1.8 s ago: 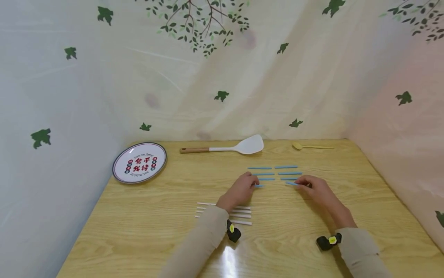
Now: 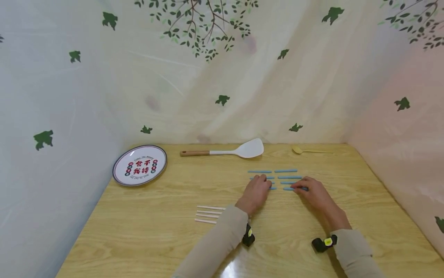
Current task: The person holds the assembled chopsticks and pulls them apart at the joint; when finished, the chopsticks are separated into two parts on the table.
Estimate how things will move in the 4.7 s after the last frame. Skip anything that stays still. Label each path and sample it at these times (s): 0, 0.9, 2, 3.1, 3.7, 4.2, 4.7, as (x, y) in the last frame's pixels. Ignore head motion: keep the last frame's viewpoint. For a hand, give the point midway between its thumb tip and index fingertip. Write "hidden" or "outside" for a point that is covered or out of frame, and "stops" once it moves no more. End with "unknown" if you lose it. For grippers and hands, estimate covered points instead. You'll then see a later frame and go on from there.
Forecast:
white chopstick tip half: (210, 207) (210, 207) (219, 208) (228, 195) stops
white chopstick handle half: (239, 210) (239, 210) (239, 210) (236, 197) stops
left hand: (268, 187) (230, 192) (214, 208) (229, 197) stops
right hand: (294, 188) (270, 189) (248, 211) (239, 198) stops

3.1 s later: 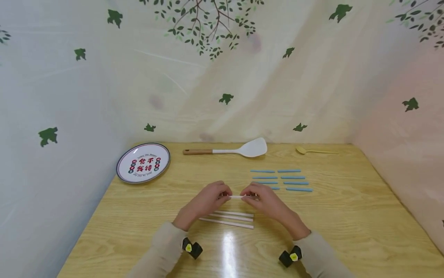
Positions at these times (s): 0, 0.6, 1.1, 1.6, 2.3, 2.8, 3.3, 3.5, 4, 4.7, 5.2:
white chopstick tip half: (232, 196) (235, 197) (235, 198) (234, 196) (235, 197) (186, 179) (214, 185) (232, 188) (267, 195) (276, 196) (277, 196)
white chopstick handle half: (239, 197) (241, 198) (241, 199) (241, 197) (244, 197) (292, 184) (299, 187) (304, 189) (303, 196) stops
left hand: (232, 197) (235, 198) (234, 197) (234, 196) (234, 196) (187, 179) (215, 186) (233, 189) (263, 194) (272, 194) (272, 194)
right hand: (242, 197) (242, 199) (244, 199) (244, 198) (247, 198) (295, 187) (302, 189) (305, 190) (304, 195) (300, 197) (301, 197)

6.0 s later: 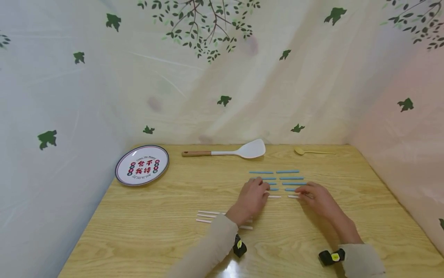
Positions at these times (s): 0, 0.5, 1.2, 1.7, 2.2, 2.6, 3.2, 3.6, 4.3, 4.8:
white chopstick tip half: (212, 212) (212, 212) (212, 212) (216, 215) (219, 210) (226, 208) (231, 204) (231, 201) (229, 201) (233, 199)
white chopstick handle half: (248, 215) (248, 215) (248, 215) (236, 216) (239, 213) (239, 210) (238, 205) (238, 202) (240, 201) (296, 187)
left hand: (268, 191) (231, 191) (212, 211) (213, 212) (216, 208) (225, 208) (231, 204) (232, 201) (233, 200) unknown
right hand: (297, 194) (276, 194) (248, 212) (247, 216) (248, 214) (244, 210) (241, 206) (241, 203) (244, 202) (296, 192)

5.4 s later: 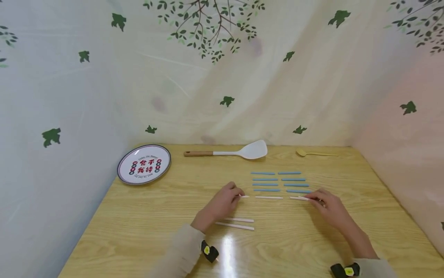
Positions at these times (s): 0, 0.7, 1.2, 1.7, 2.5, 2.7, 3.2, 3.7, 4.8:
white chopstick tip half: (243, 196) (277, 207) stops
white chopstick handle half: (305, 198) (302, 206) (302, 205) (301, 206) (313, 207) stops
white chopstick tip half: (225, 219) (225, 219) (225, 219) (225, 219) (225, 219) (225, 219) (225, 219) (224, 218) (235, 199)
white chopstick handle half: (241, 220) (241, 220) (241, 220) (241, 220) (241, 220) (241, 220) (241, 220) (241, 219) (242, 200)
left hand: (242, 195) (273, 205) (275, 206) (276, 205) (240, 202) (227, 205) (218, 216) (219, 216) (234, 201)
right hand: (307, 199) (304, 205) (304, 205) (304, 206) (277, 201) (265, 202) (249, 213) (248, 220) (244, 202)

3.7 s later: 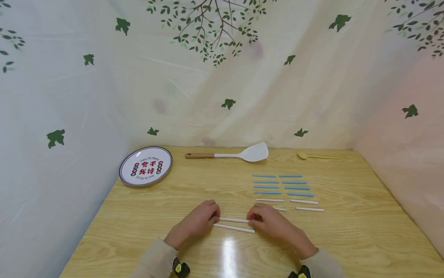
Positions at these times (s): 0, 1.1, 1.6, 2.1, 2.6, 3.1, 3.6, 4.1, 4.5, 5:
white chopstick tip half: (223, 219) (234, 200) (233, 202) (193, 187) (215, 188) (266, 209) (280, 222) stops
white chopstick handle half: (241, 221) (241, 201) (241, 203) (282, 196) (297, 202) (310, 213) (314, 222) stops
left hand: (220, 218) (235, 203) (234, 203) (194, 188) (216, 191) (262, 208) (277, 219) (280, 219) (280, 218) (257, 207)
right hand: (248, 222) (244, 204) (244, 206) (282, 198) (298, 204) (312, 213) (314, 222) (312, 220) (311, 220) (294, 210)

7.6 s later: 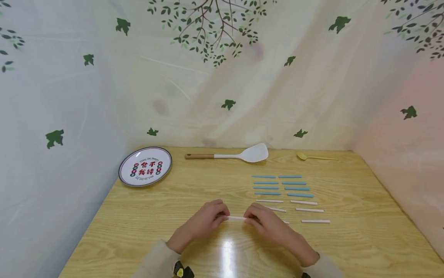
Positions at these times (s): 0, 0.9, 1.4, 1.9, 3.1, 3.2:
white chopstick tip half: (231, 217) (240, 215) (243, 215) (245, 215) (191, 190) (185, 187)
white chopstick handle half: (241, 219) (252, 217) (256, 216) (260, 217) (319, 202) (324, 201)
left hand: (230, 217) (238, 214) (240, 214) (241, 213) unknown
right hand: (245, 220) (256, 218) (258, 218) (261, 217) unknown

